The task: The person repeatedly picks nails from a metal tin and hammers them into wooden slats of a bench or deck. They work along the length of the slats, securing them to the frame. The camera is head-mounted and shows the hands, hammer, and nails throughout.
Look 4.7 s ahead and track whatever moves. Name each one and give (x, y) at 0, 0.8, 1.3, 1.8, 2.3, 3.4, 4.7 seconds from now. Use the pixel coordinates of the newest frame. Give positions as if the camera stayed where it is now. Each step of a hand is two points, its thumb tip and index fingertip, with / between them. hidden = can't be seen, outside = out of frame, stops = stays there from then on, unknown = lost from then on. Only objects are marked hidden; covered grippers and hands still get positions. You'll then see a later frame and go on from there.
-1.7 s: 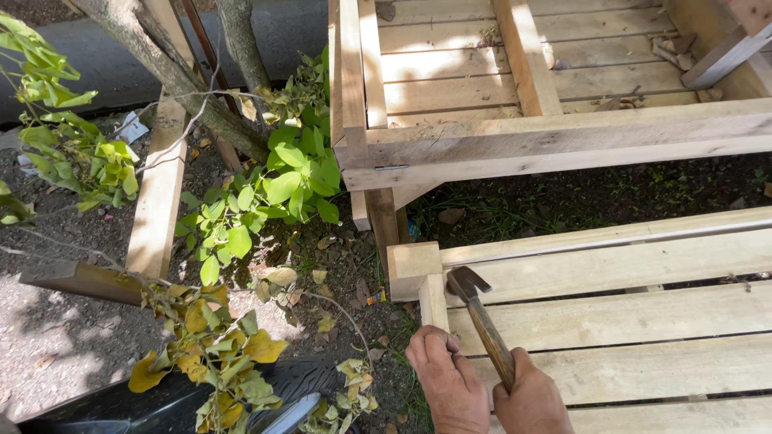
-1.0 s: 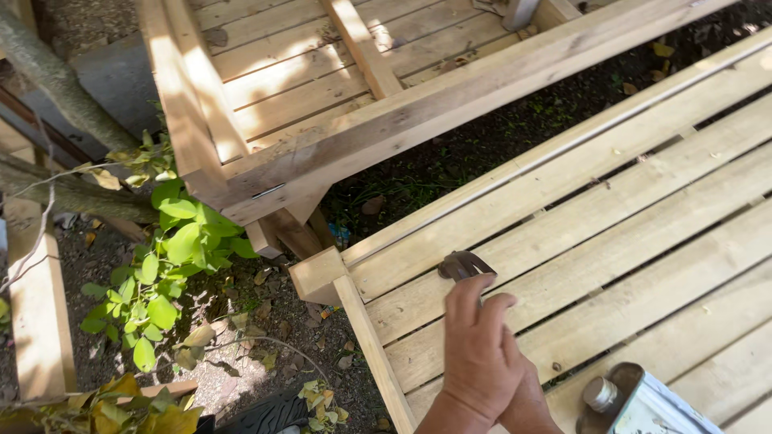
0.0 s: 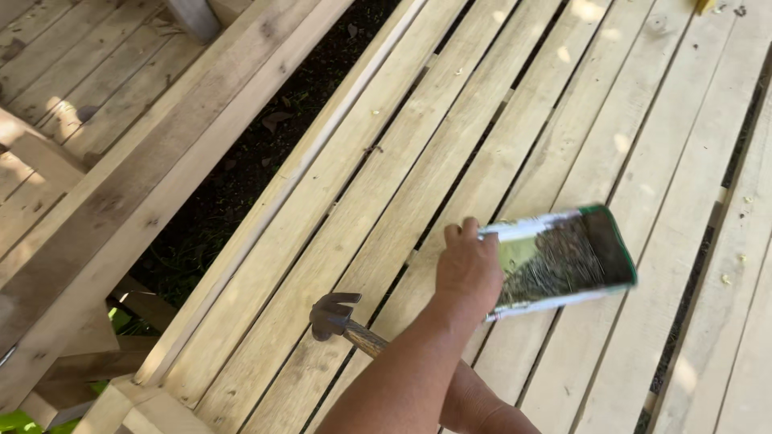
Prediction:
claw hammer with wooden handle: (365, 341) (416, 266) (422, 258) (438, 301) (475, 323) outside outside
cut-open metal tin of nails: (555, 262) (517, 157) (537, 167) stops
left hand: (491, 259)/(489, 244) (507, 214)/(518, 186) (522, 205)/(524, 179) (528, 199)/(531, 200) (556, 190)/(558, 193) (683, 422)/(682, 422) (664, 415)/(666, 417)
right hand: (399, 390)/(408, 373) (431, 328)/(444, 337) (422, 329)/(435, 337) (425, 329)/(432, 329) (457, 364)/(466, 367) outside outside

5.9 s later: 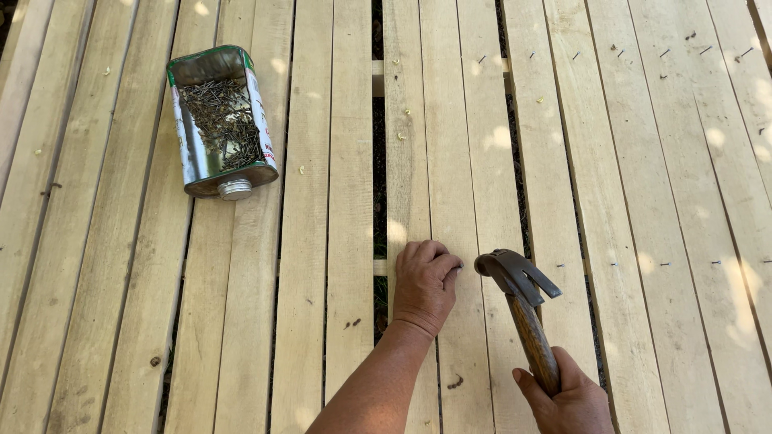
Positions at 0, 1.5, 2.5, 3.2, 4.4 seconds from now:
claw hammer with wooden handle: (527, 321) (543, 323) (522, 305) (458, 287) (400, 273)
left hand: (458, 268)/(459, 266) (433, 285)/(432, 289) (438, 284)/(437, 288) (336, 196)/(333, 183) (289, 156)/(288, 157)
right hand: (518, 372)/(536, 375) (517, 354)/(530, 352) (518, 357)/(528, 351) (439, 335)/(452, 335) (381, 314)/(400, 312)

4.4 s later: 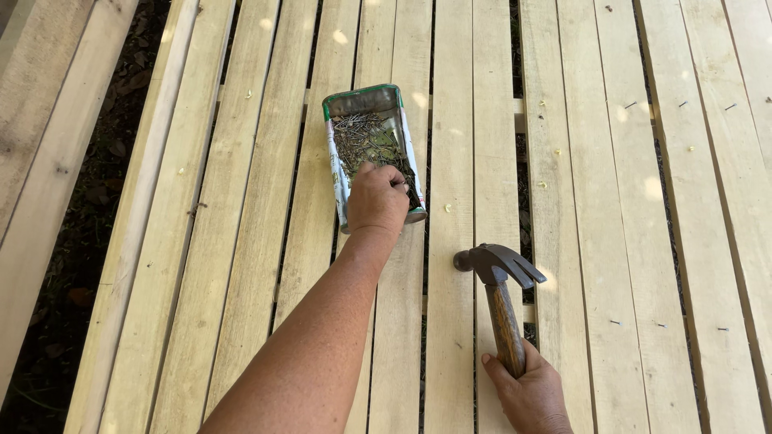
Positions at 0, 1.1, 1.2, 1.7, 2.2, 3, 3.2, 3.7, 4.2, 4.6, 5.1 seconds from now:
claw hammer with wooden handle: (502, 309) (593, 372) (591, 384) (587, 390) (585, 388) (604, 379) (583, 366) (605, 359) (615, 367) (633, 389) (631, 391)
small steel nail: (398, 184) (413, 177) (458, 211) (554, 309) (556, 313) (563, 318) stops
left hand: (404, 184)/(402, 185) (400, 175)/(403, 167) (445, 202)/(447, 201) (535, 302)/(533, 301) (534, 304)/(533, 304) (539, 313)/(539, 312) (539, 311)/(540, 310) (533, 322)/(533, 305) (594, 403)/(593, 369) (603, 410)/(597, 368) (597, 407)/(591, 370)
right hand: (486, 351)/(500, 348) (591, 421)/(605, 415) (591, 430)/(605, 426) (589, 430)/(602, 428) (589, 433)/(596, 429) (585, 421)/(605, 433) (576, 421)/(594, 426) (590, 405)/(603, 409) (597, 409)/(619, 411) (590, 404)/(605, 393) (592, 401)/(603, 385)

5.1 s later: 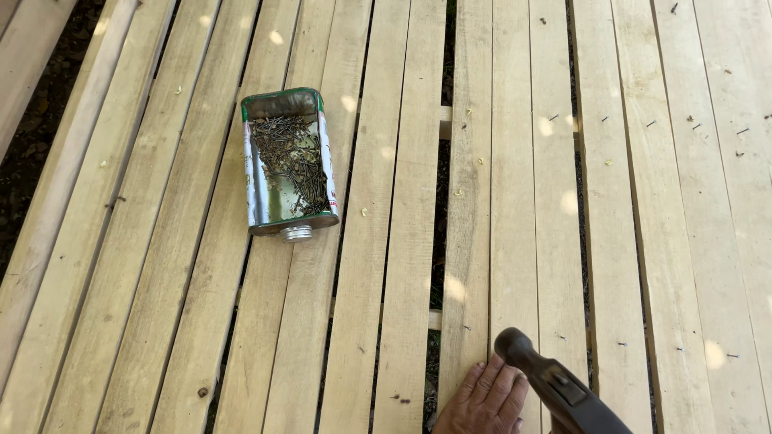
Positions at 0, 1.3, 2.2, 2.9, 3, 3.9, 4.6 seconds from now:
claw hammer with wooden handle: (563, 400) (538, 361) (474, 347) (477, 350) (476, 349) (450, 339) (439, 335)
left hand: (521, 414)/(520, 378) (520, 408)/(523, 367) (325, 184)/(334, 168) (354, 201)/(363, 185) (354, 199)/(362, 193) (329, 192)/(335, 194) (346, 197)/(346, 178)
right hand: (525, 408)/(539, 393) (536, 416)/(549, 400) (447, 400)/(458, 409) (446, 396)/(453, 403) (444, 394)/(450, 406) (417, 376)/(424, 391) (407, 374)/(413, 388)

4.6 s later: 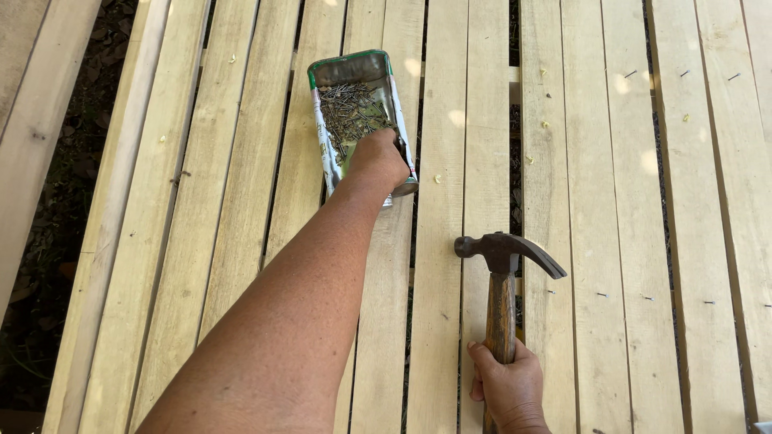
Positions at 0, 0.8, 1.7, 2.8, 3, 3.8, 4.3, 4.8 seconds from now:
claw hammer with wooden handle: (501, 305) (500, 308) (538, 354) (542, 350) (551, 337) (557, 328) (556, 329) (549, 333)
small steel nail: hidden (381, 158) (477, 274) (485, 281) stops
left hand: (396, 169)/(394, 150) (379, 155)/(384, 155) (478, 267)/(475, 266) (485, 279)/(482, 280) (486, 279)/(482, 281) (468, 296)/(468, 268) (501, 337)/(461, 300) (534, 369)/(523, 334)
right hand: (471, 344)/(478, 357) (470, 344)/(479, 360) (523, 405)/(542, 392) (523, 396)/(547, 386) (523, 377)/(545, 392) (532, 375)/(549, 384) (532, 372)/(546, 373) (535, 373)/(553, 356)

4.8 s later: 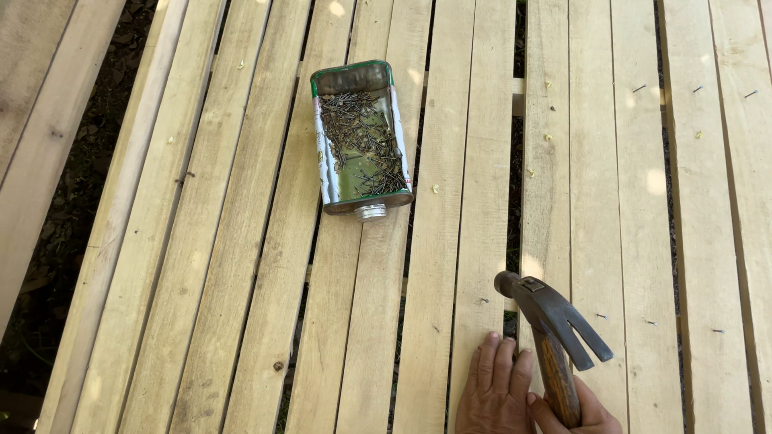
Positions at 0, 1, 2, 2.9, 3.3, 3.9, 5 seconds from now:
claw hammer with wooden handle: (551, 351) (566, 361) (542, 335) (557, 329) (548, 330) (492, 320) (496, 311)
left hand: (532, 388)/(522, 351) (531, 379)/(512, 330) (531, 378)/(514, 327) (533, 377)/(517, 328) (456, 300)/(471, 272) (394, 186)/(399, 161) (393, 167)/(392, 174)
right hand: (534, 392)/(555, 375) (545, 399)/(561, 382) (545, 394)/(552, 380) (543, 378)/(553, 372) (516, 376)/(531, 388) (472, 365)/(487, 358) (473, 353)/(482, 362)

